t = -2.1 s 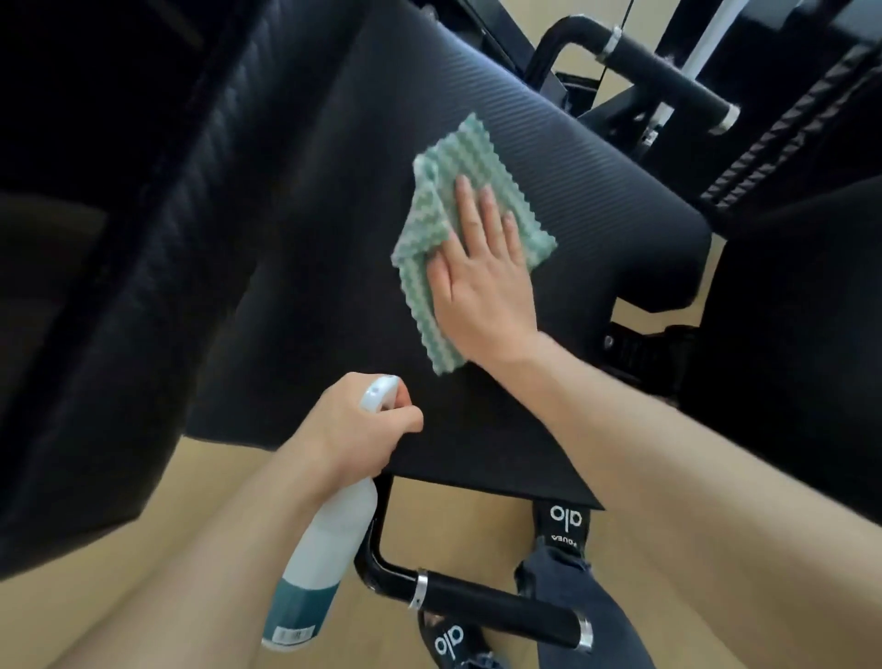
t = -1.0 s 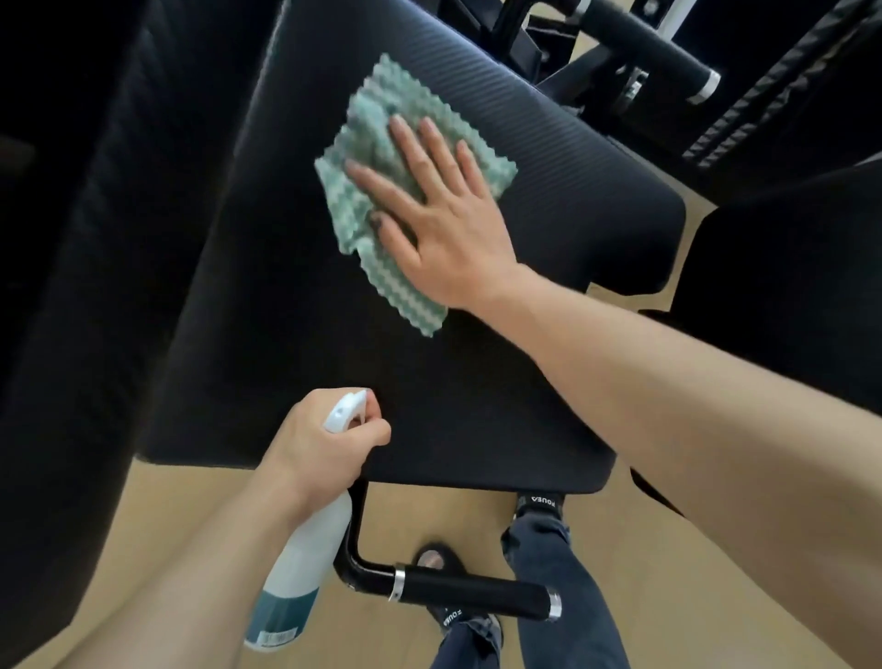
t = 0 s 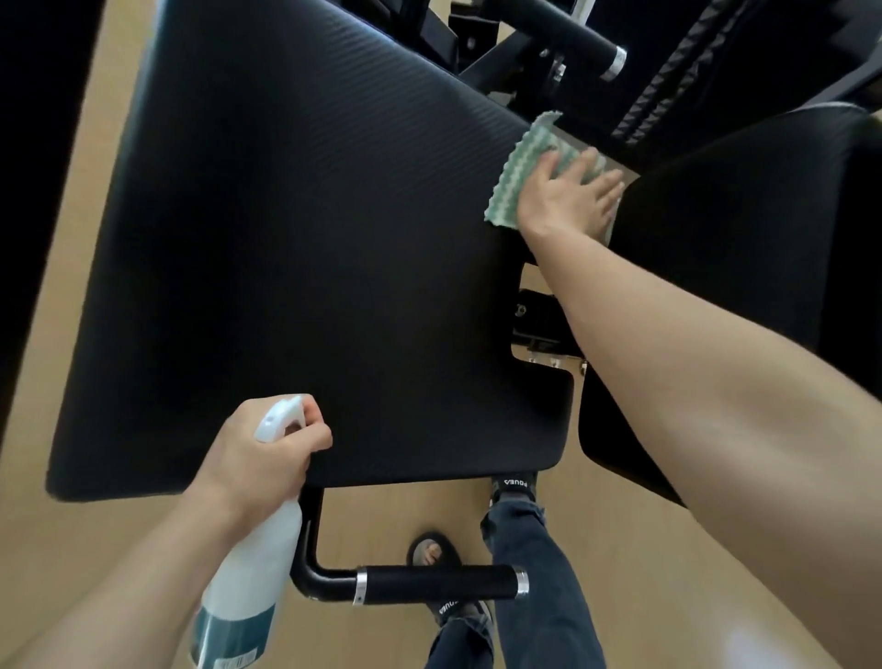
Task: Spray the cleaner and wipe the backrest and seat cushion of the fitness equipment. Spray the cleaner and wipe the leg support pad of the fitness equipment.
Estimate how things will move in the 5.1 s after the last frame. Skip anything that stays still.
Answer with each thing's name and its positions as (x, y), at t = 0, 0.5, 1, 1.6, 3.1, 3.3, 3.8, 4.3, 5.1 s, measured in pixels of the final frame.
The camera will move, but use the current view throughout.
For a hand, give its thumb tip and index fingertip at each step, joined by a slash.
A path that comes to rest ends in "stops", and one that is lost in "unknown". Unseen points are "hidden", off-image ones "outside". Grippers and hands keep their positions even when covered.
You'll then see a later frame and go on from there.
white spray bottle with teal label: (254, 559) (252, 557) (251, 557) (249, 559) (208, 618) outside outside outside outside
green striped cleaning cloth: (544, 172) (511, 260) (508, 359) (466, 434) (389, 489) (358, 528) (303, 565) (77, 468) (117, 484)
left hand: (329, 431)/(310, 453) (319, 439)/(305, 452) (319, 438)/(312, 452) (320, 438)/(308, 454) (268, 503)/(255, 516) (207, 556)/(196, 571) (144, 532)/(137, 598) (150, 591)/(138, 594) (199, 590)/(199, 606)
right hand: (557, 156)/(600, 156) (517, 259)/(543, 255) (506, 374)/(528, 375) (424, 455)/(495, 432) (413, 484)/(379, 499) (380, 519)/(377, 511) (319, 564)/(305, 548) (130, 517)/(59, 493) (217, 491)/(135, 492)

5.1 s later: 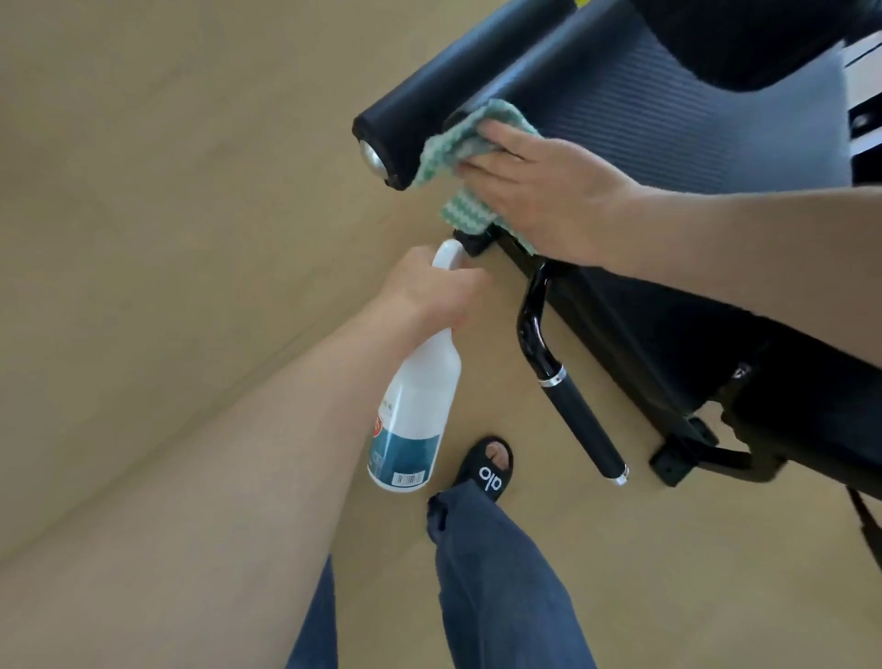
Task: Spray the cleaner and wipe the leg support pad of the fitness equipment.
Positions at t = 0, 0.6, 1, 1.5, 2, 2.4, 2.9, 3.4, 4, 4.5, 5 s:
white spray bottle with teal label: (420, 386) (423, 409) (431, 406) (444, 414) (404, 378) (222, 252) (276, 86) (357, 68) (437, 39) (404, 58) (385, 80)
green striped cleaning cloth: (471, 160) (628, 332) (581, 304) (640, 347) (659, 393) (475, 150) (580, 61) (657, 23) (648, 7) (591, 34) (482, 96)
left hand: (482, 276)/(464, 289) (498, 307)/(473, 307) (519, 305)/(494, 312) (528, 325)/(515, 327) (502, 271)/(483, 272) (365, 143)/(323, 122) (421, 15)/outside (459, 63)/(449, 36) (531, 21)/outside (492, 47)/(475, 33) (461, 80)/(444, 55)
right hand: (525, 224)/(470, 177) (674, 384)/(624, 362) (659, 310)/(611, 310) (687, 405)/(651, 384) (626, 346)/(636, 369) (541, 121)/(500, 105) (623, 47)/(624, 25) (683, 8)/outside (647, 14)/outside (590, 42)/(622, 22) (423, 126)/(460, 109)

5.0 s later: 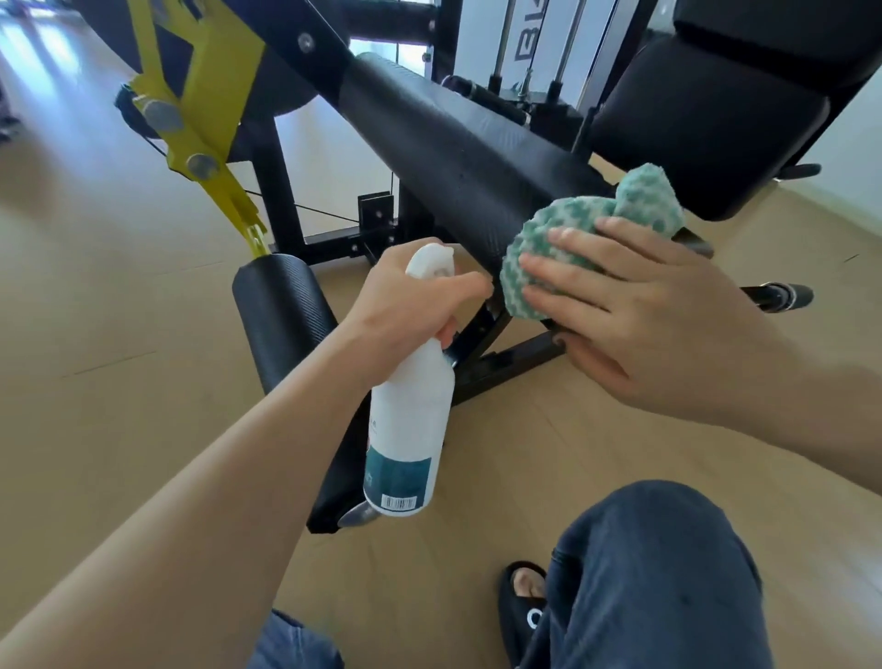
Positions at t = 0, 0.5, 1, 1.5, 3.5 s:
white spray bottle with teal label: (411, 395) (359, 379) (377, 356) (390, 327) (338, 299)
green striped cleaning cloth: (586, 234) (457, 141) (491, 189) (529, 219) (393, 108)
left hand: (480, 288)/(455, 292) (408, 264)/(387, 278) (422, 245)/(402, 261) (446, 231)/(430, 234) (383, 215)/(363, 196)
right hand: (564, 324)/(538, 286) (443, 252)/(429, 224) (477, 275)/(459, 208) (520, 296)/(501, 254) (397, 183)/(374, 138)

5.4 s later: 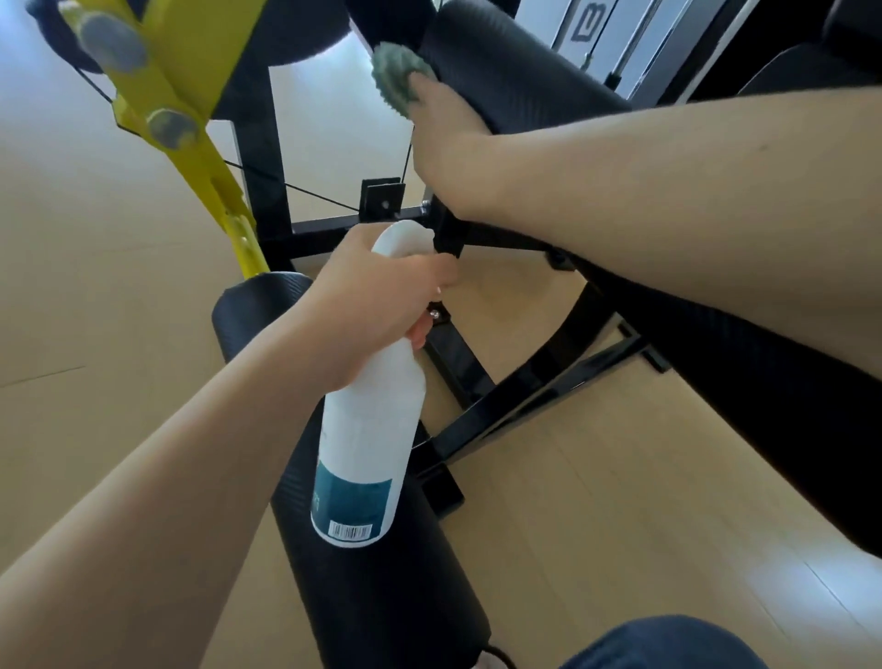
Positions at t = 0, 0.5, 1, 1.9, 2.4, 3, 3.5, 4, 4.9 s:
white spray bottle with teal label: (371, 407) (422, 469) (386, 506) (185, 572) (192, 537) outside outside (170, 638) outside
green striped cleaning cloth: hidden (573, 288) (713, 655) (435, 419) (456, 396) (447, 403) (445, 419) (356, 514) (351, 475)
left hand: (452, 264)/(421, 239) (559, 321)/(538, 298) (547, 386)/(520, 338) (287, 425)/(266, 431) (260, 394)/(241, 406) (291, 533)/(274, 493) (317, 579)/(289, 547) (247, 461)/(240, 468) (268, 519)/(277, 500)

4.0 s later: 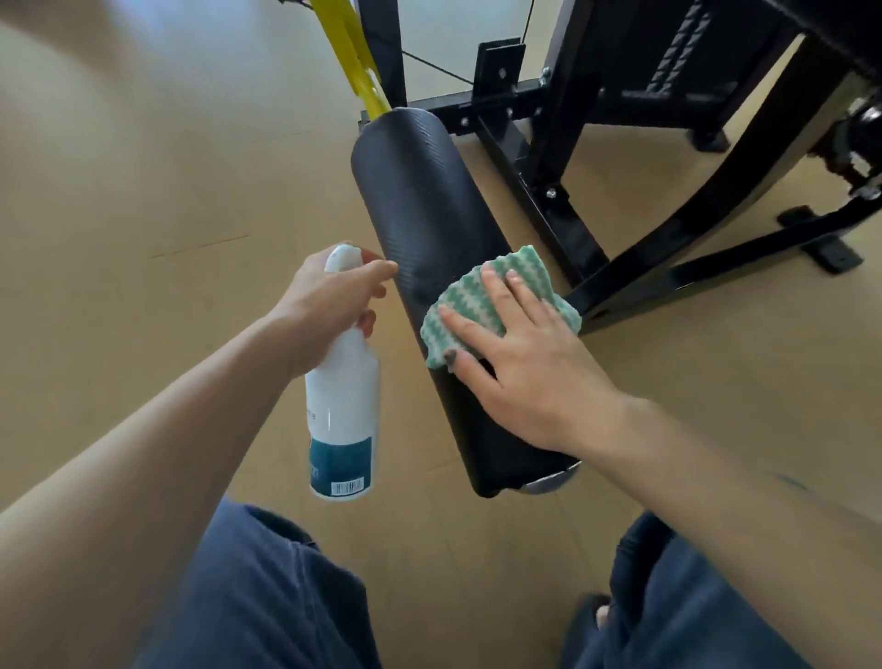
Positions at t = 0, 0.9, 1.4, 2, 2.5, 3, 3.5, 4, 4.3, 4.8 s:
white spray bottle with teal label: (342, 389) (383, 433) (376, 424) (372, 421) (359, 396) (362, 399) (368, 358) (368, 377) (380, 368) (353, 382)
green striped cleaning cloth: (493, 303) (482, 289) (521, 386) (503, 377) (445, 228) (460, 306) (405, 161) (453, 248) (475, 311) (405, 153)
left hand: (395, 258)/(388, 270) (409, 321)/(415, 310) (403, 317)/(409, 304) (400, 318)/(409, 302) (382, 299)/(388, 282) (389, 298)/(391, 279) (382, 268)/(386, 250) (393, 275)/(394, 268) (393, 270)/(397, 263) (374, 274)/(376, 265)
right hand: (455, 342)/(446, 287) (443, 304)/(430, 253) (472, 426)/(477, 340) (467, 441)/(483, 339) (396, 237)/(402, 176) (438, 339)/(432, 276) (384, 158)/(376, 124) (429, 262)/(432, 206) (457, 319)/(462, 262) (390, 156)/(386, 105)

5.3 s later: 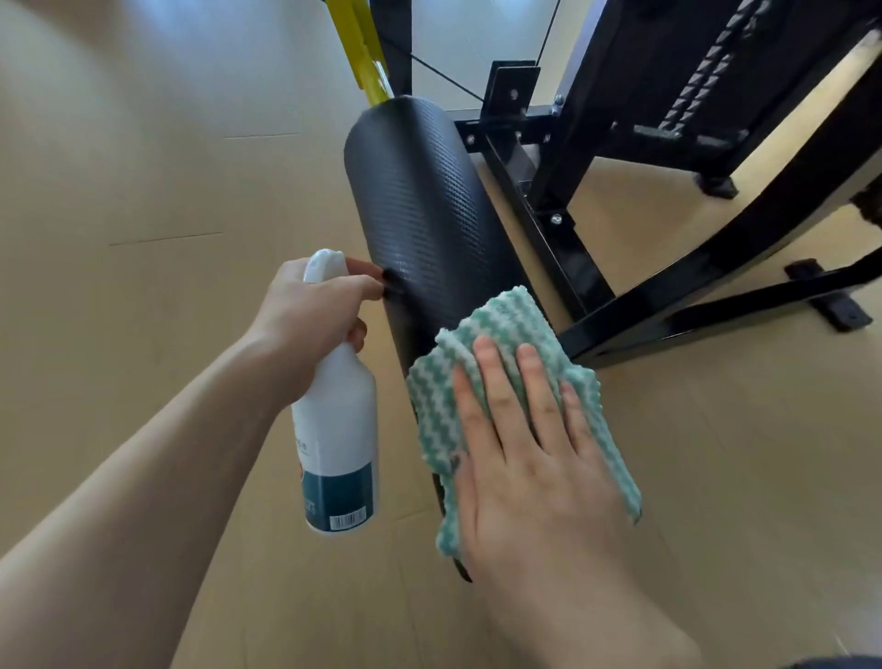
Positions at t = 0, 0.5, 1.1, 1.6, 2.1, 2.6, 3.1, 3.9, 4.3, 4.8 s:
white spray bottle with teal label: (335, 408) (337, 411) (330, 415) (339, 430) (337, 428) (339, 418) (332, 435) (337, 468) (320, 469) (317, 577)
green striped cleaning cloth: (513, 400) (404, 159) (472, 306) (457, 262) (464, 286) (398, 129) (537, 368) (553, 337) (547, 324) (566, 354)
black cylindrical leg roller pad: (455, 310) (455, 310) (455, 310) (455, 310) (455, 310) (455, 310) (473, 344) (490, 350) (493, 355) (502, 363)
left hand: (376, 289)/(386, 280) (383, 287)/(392, 279) (393, 275)/(391, 279) (411, 281)/(396, 312) (403, 287)/(392, 313) (408, 276)/(398, 303) (407, 284)/(392, 312) (425, 312)/(407, 303) (421, 319)/(392, 326) (482, 462)/(453, 434)
right hand: (467, 451)/(471, 370) (386, 160)/(388, 105) (449, 282)/(477, 216) (442, 268)/(469, 208) (429, 279)/(441, 206) (394, 100)/(406, 91) (565, 323)/(535, 324) (541, 332)/(525, 344) (552, 313)/(522, 326) (573, 320)/(538, 325)

